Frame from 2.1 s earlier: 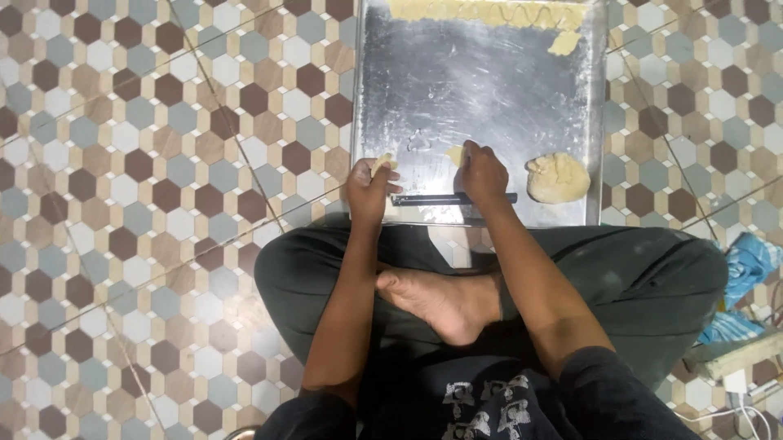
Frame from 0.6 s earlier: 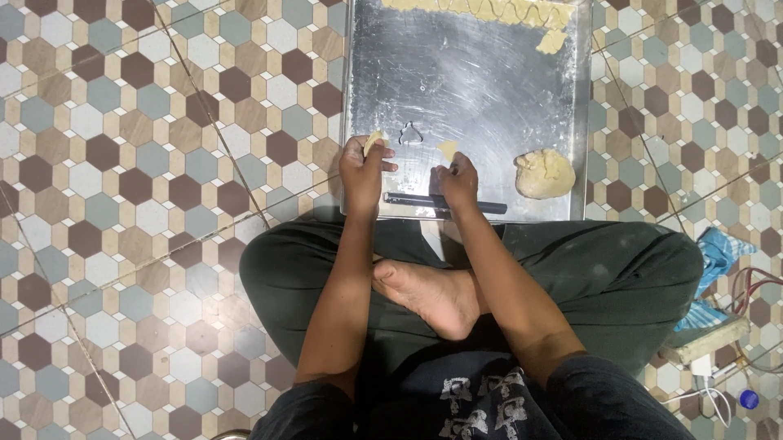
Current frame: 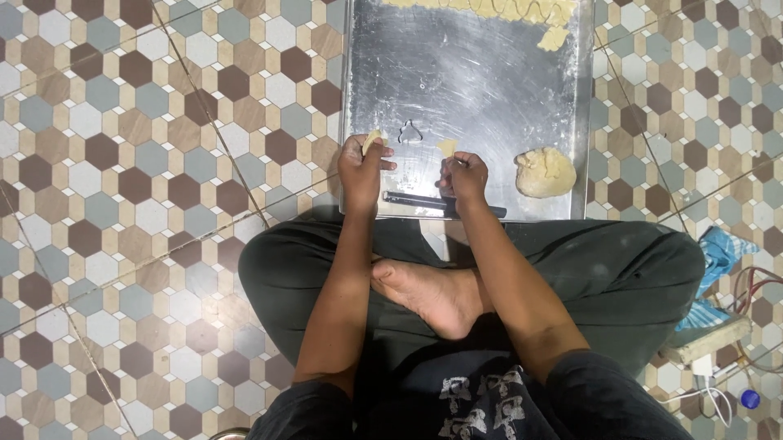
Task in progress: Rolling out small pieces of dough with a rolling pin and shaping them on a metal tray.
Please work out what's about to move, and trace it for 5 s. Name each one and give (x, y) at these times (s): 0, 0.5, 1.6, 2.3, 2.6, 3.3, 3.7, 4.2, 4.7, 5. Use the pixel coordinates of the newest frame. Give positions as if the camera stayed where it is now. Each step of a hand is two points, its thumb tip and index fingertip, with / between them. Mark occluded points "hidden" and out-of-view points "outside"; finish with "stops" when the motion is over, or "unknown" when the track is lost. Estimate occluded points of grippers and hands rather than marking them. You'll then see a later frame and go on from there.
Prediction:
ragged dough scrap: (372, 139) (370, 142) (399, 170) (476, 132) (474, 135) (474, 135) (474, 135) (474, 135) hidden hidden
small cut-out dough shape: (447, 147) (443, 148) (507, 187) (519, 166) (523, 163) (504, 160) (477, 110) (535, 56) (527, 57) (518, 53)
left hand: (377, 138)/(377, 141) (375, 141)/(376, 141) (407, 168)/(405, 167) (477, 141)/(473, 129) (503, 153)/(498, 187) (503, 164)/(495, 165) (478, 116)/(472, 113) (534, 62)/(531, 61) (523, 73)/(522, 45) (517, 65)/(513, 42)
right hand: (451, 160)/(454, 155) (445, 159)/(445, 161) (505, 188)/(504, 188) (519, 174)/(515, 172) (524, 168)/(522, 174) (511, 173)/(505, 179) (497, 174)/(487, 174) (476, 179)/(466, 176) stops

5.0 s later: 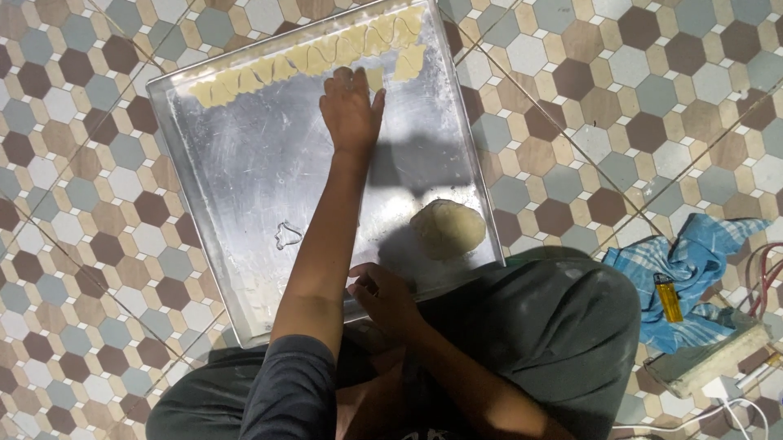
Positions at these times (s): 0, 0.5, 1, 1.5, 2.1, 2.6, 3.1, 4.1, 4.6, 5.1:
small cut-out dough shape: (373, 79) (375, 76) (385, 76) stops
left hand: (381, 92)/(360, 71) (382, 90)/(363, 75) (380, 92)/(377, 75) (381, 92)/(382, 76) (383, 88)/(379, 73) (389, 87)/(384, 75) (390, 91)/(379, 70) (263, 350)/(257, 332) (241, 346)/(244, 334) (235, 343)/(240, 330)
right hand: (354, 293)/(350, 279) (351, 294)/(346, 282) (348, 299)/(343, 285) (347, 299)/(343, 284) (348, 296)/(344, 282) (347, 295)/(345, 282) (346, 293)/(343, 282) (367, 299)/(364, 283) (396, 291)/(386, 286) (452, 297)/(451, 280)

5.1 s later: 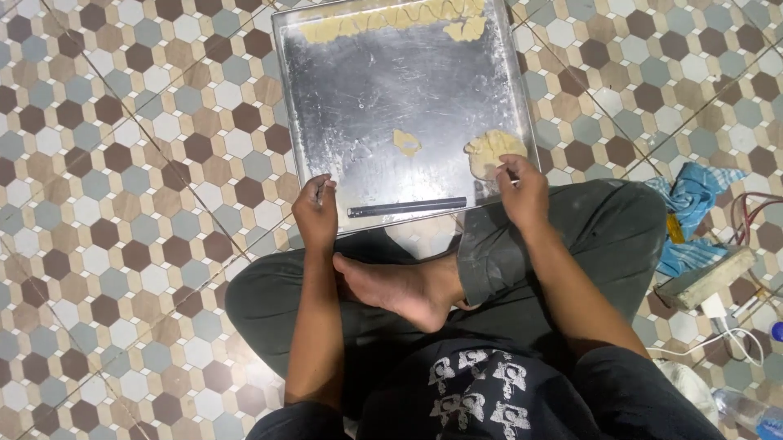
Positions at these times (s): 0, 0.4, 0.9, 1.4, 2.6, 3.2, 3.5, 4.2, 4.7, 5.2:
ragged dough scrap: (406, 143) (402, 135) (397, 148) hidden (436, 181) (429, 187) (429, 185) (431, 183) (432, 155) (429, 151)
left hand: (324, 182)/(328, 176) (321, 180)/(324, 173) (333, 171)/(331, 161) (448, 169)/(440, 176) (432, 185)/(428, 167) (421, 183)/(421, 175) (421, 186)/(415, 165) (429, 174)/(430, 174) (439, 161)/(437, 153) (424, 150)/(424, 143)
right hand: (503, 173)/(503, 160) (400, 149)/(416, 136) (405, 146)/(402, 145) (444, 185)/(443, 185) (440, 189)/(440, 181) (436, 187)/(434, 181) (433, 190)/(425, 179) (434, 181)/(429, 170) (521, 130)/(523, 129) (501, 139)/(509, 134)

